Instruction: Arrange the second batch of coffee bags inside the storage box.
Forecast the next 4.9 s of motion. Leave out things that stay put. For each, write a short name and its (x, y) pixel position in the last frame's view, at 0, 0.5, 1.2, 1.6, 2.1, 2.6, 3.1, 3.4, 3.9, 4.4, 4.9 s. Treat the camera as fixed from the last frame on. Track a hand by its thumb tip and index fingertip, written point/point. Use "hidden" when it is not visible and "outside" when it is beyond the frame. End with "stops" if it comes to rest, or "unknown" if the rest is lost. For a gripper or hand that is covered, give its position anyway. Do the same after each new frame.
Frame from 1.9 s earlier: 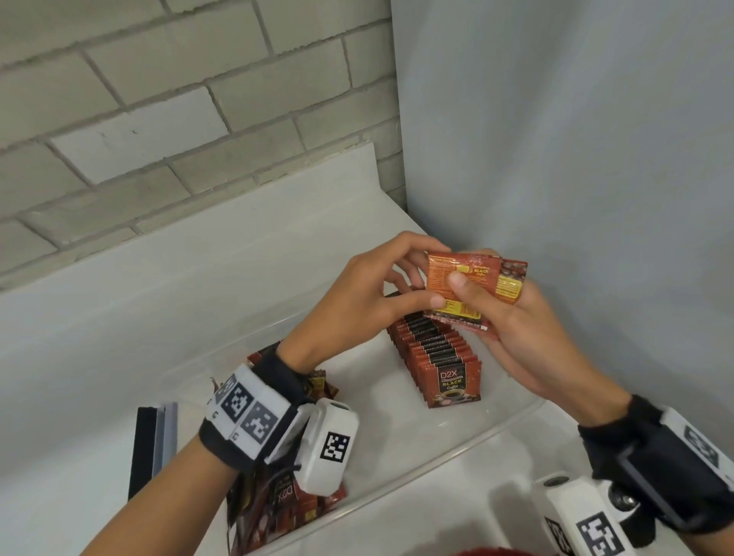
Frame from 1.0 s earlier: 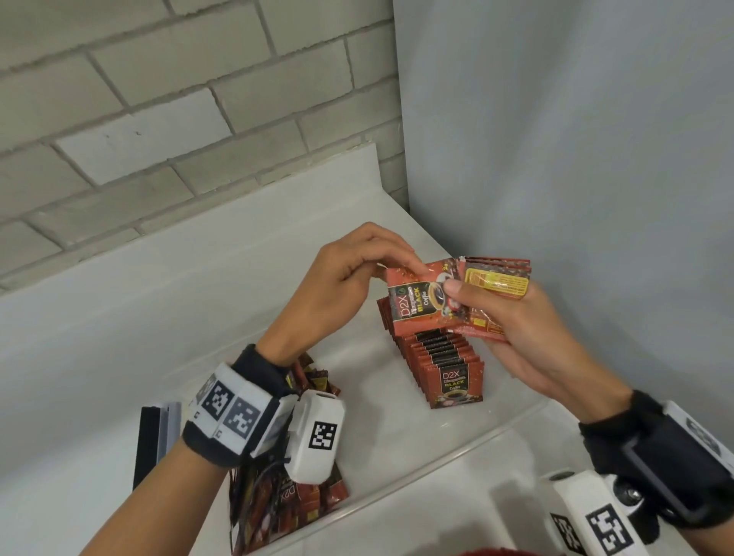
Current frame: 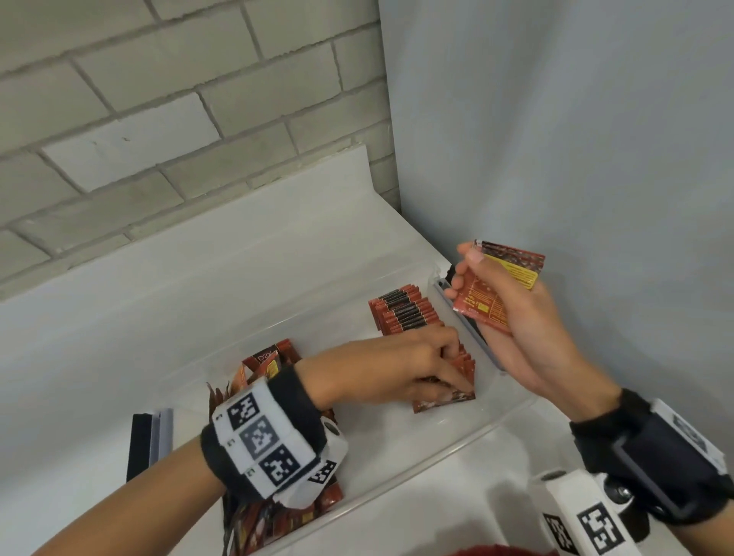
red D2X coffee sachet: hidden hidden hidden hidden (465, 304) (463, 303) (445, 260) (449, 256) (418, 281) (445, 384) (454, 391)
thin stack of red coffee sachets: (499, 285) (497, 285) (488, 285) (471, 294) (465, 307) (463, 318) (460, 306) (493, 290) (490, 287) stops
left hand: (447, 391)/(473, 384) (460, 386)/(476, 383) (459, 372)/(474, 376) (413, 282)/(424, 256) (432, 296)/(446, 281) (434, 294)/(445, 292) (415, 248)/(421, 240) (415, 259)/(417, 259) (415, 303)/(416, 268) (434, 377)/(455, 371) (443, 390)/(467, 388)
right hand: (472, 250)/(459, 251) (474, 250)/(455, 252) (479, 255)/(451, 249) (452, 275)/(434, 263) (435, 306)/(427, 267) (455, 296)/(426, 266) (490, 270)/(419, 268) (442, 287)/(428, 274) (442, 287)/(430, 279) (495, 238)/(454, 248) (483, 260)/(453, 252)

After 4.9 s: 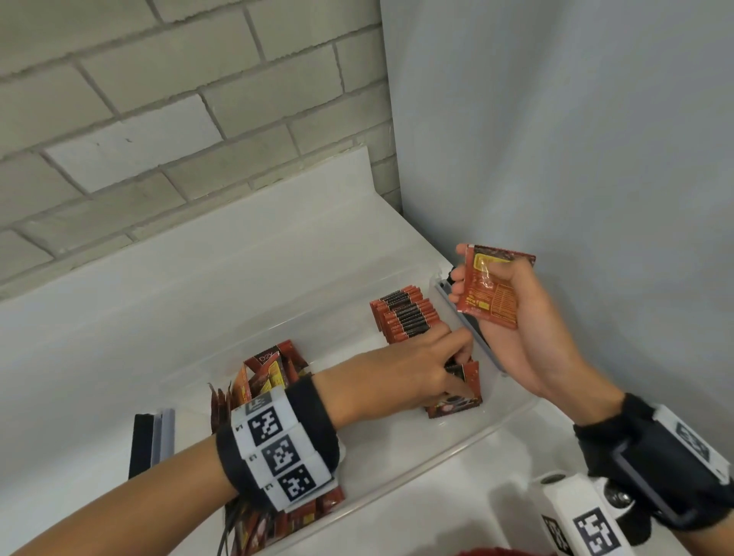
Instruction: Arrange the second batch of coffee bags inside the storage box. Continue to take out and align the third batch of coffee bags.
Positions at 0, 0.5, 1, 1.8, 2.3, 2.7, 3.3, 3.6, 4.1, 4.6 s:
thin stack of red coffee sachets: (495, 285) (463, 284) (432, 278) (438, 339) (446, 398) (443, 387) (445, 383) (445, 385) (449, 404) (449, 404)
left hand: (444, 392)/(468, 390) (440, 362)/(442, 361) (414, 260)/(432, 284) (419, 308)/(419, 303) (431, 382)/(444, 378) (401, 361)/(450, 349) (402, 420)/(447, 389) (408, 417)/(446, 384) (245, 394)/(278, 373) (199, 403)/(245, 399)
right hand: (485, 262)/(455, 253) (464, 271)/(448, 260) (453, 293)/(442, 282) (447, 314)/(440, 307) (421, 397)/(445, 428) (429, 402)/(453, 425) (423, 405)/(429, 417) (418, 403)/(452, 428) (326, 406)/(365, 416) (265, 384)/(299, 390)

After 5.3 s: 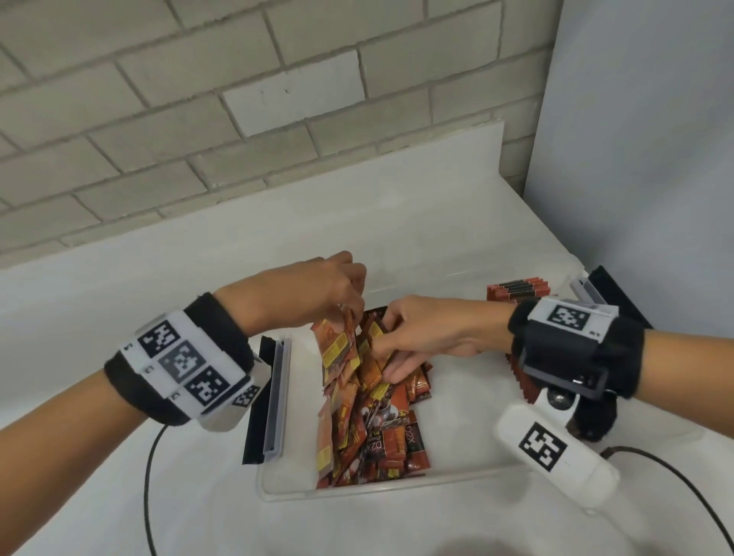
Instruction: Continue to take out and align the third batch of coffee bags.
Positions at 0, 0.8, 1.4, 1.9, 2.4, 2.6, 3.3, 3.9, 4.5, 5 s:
thick bunch of red coffee sachets: (347, 347) (464, 313) (532, 264) (510, 267) (512, 246) (516, 241) (500, 241) (516, 249) (518, 261) (510, 264)
left hand: (346, 323)/(358, 323) (461, 283)/(490, 260) (528, 223)/(554, 230) (506, 260)/(518, 230) (501, 262)/(500, 201) (506, 268)/(497, 204) (484, 235)/(476, 203) (496, 237)/(501, 221) (501, 242)/(500, 236) (491, 271)/(511, 244)
right hand: (368, 358)/(376, 351) (476, 266)/(456, 283) (546, 244)/(549, 204) (551, 252)/(563, 225) (564, 242)/(558, 229) (564, 243)/(541, 229) (550, 255)/(528, 240) (569, 243)/(558, 228) (560, 249)/(552, 229) (535, 264)/(529, 241)

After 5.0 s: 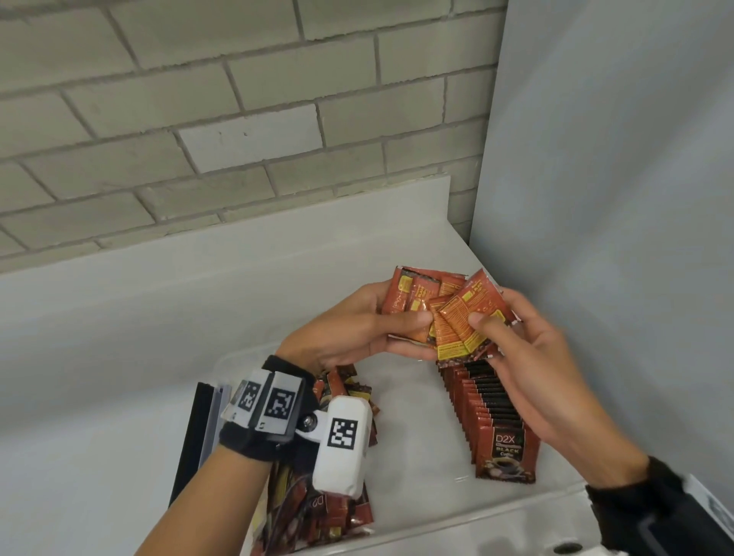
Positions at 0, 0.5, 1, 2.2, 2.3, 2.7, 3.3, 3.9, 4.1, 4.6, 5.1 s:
thick bunch of red coffee sachets: (448, 313) (449, 306) (453, 310) (461, 311) (466, 309) (487, 325) (476, 323) (475, 333) (476, 333) (472, 337) (456, 325)
left hand: (431, 320)/(449, 293) (413, 282)/(434, 285) (439, 306)/(450, 289) (445, 310)/(458, 290) (447, 309)/(459, 279) (489, 394)/(508, 252) (493, 368)/(507, 278) (490, 377)/(500, 284) (493, 381)/(501, 286) (493, 368)/(510, 297) (470, 364)/(482, 267)
right hand: (471, 314)/(465, 292) (481, 312)/(473, 301) (473, 315)/(462, 298) (467, 311)/(449, 293) (470, 308)/(457, 291) (459, 322)/(474, 311) (483, 318)/(451, 283) (496, 309)/(448, 286) (486, 314)/(453, 286) (482, 323)/(437, 304) (484, 305)/(461, 311)

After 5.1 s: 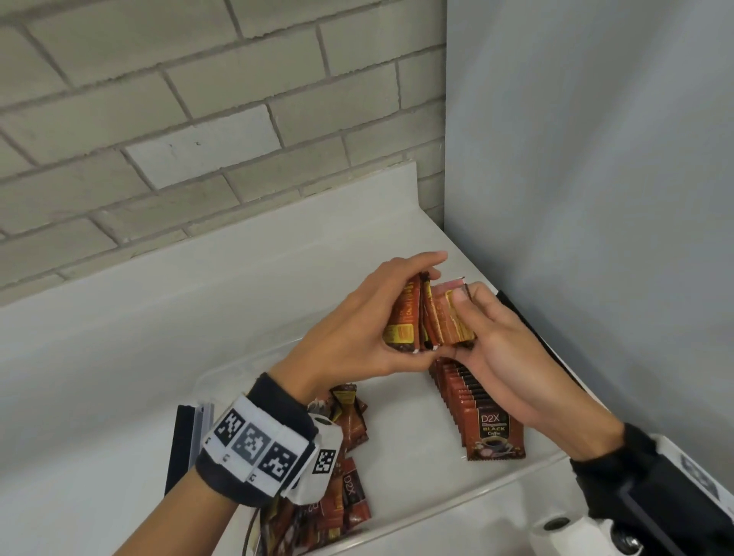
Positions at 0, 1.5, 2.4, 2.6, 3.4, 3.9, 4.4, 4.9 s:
thick bunch of red coffee sachets: (428, 314) (464, 320) (489, 300) (506, 295) (530, 302) (536, 298) (523, 313) (507, 315)
red D2X coffee sachet: hidden (426, 315) (447, 316) (439, 316) (500, 432) (505, 440) stops
red D2X coffee sachet: hidden hidden hidden hidden (520, 303) (502, 290) (471, 313) (458, 333)
left hand: (445, 351)/(444, 253) (417, 301)/(420, 270) (416, 306)/(426, 284) (418, 308)/(432, 293) (489, 430)/(516, 432) (476, 403)/(492, 394) (455, 314)/(460, 284) (432, 307)/(443, 307)
right hand: (453, 290)/(433, 299) (426, 327)/(411, 293) (446, 317)/(436, 277) (462, 295)/(450, 270) (521, 273)/(498, 262) (514, 281)/(503, 250) (492, 304)/(475, 268) (472, 308)/(449, 288)

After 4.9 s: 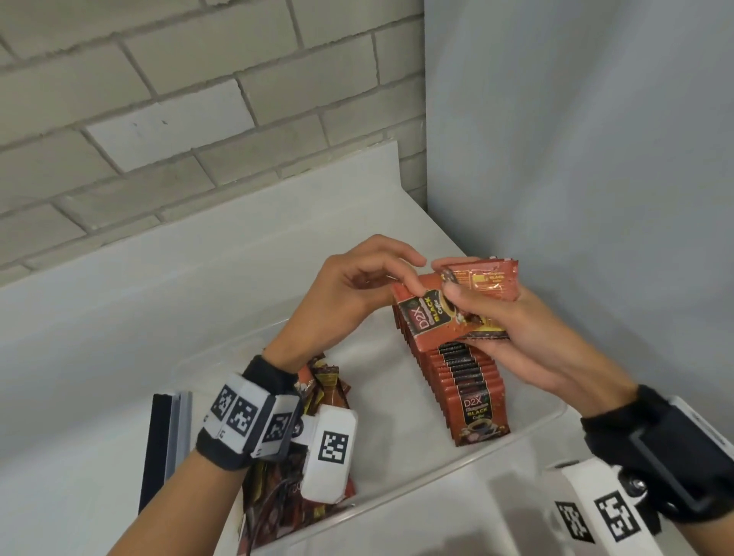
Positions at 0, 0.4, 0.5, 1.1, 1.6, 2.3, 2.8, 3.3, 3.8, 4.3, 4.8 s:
thick bunch of red coffee sachets: (484, 291) (497, 281) (499, 281) (532, 270) (518, 272) (501, 273) (500, 281) (495, 291) (510, 278) (527, 275) (526, 275)
red D2X coffee sachet: (435, 310) (440, 304) (442, 304) (477, 413) (480, 420) (483, 421) (483, 421) (483, 421) (483, 421) hidden hidden
red D2X coffee sachet: hidden hidden hidden (520, 272) (510, 276) (473, 273) (456, 273) (437, 307) (449, 287) (476, 412) (481, 418)
left hand: (410, 285)/(420, 284) (417, 282)/(432, 267) (430, 303)/(436, 271) (475, 408)/(505, 388) (482, 418)/(509, 401) (422, 288)/(430, 291) (430, 287)/(429, 264) (420, 275)/(431, 276) (433, 290)/(429, 250) (469, 394)/(486, 381) (487, 415)/(503, 406)
right hand: (449, 285)/(427, 266) (454, 291)/(448, 254) (453, 293)/(448, 260) (526, 234)/(506, 241) (515, 248)/(495, 234) (481, 258)/(464, 238) (488, 261)/(461, 240) (458, 288)/(439, 267) (463, 282)/(460, 243) (519, 236)/(502, 235) (517, 238)/(499, 237)

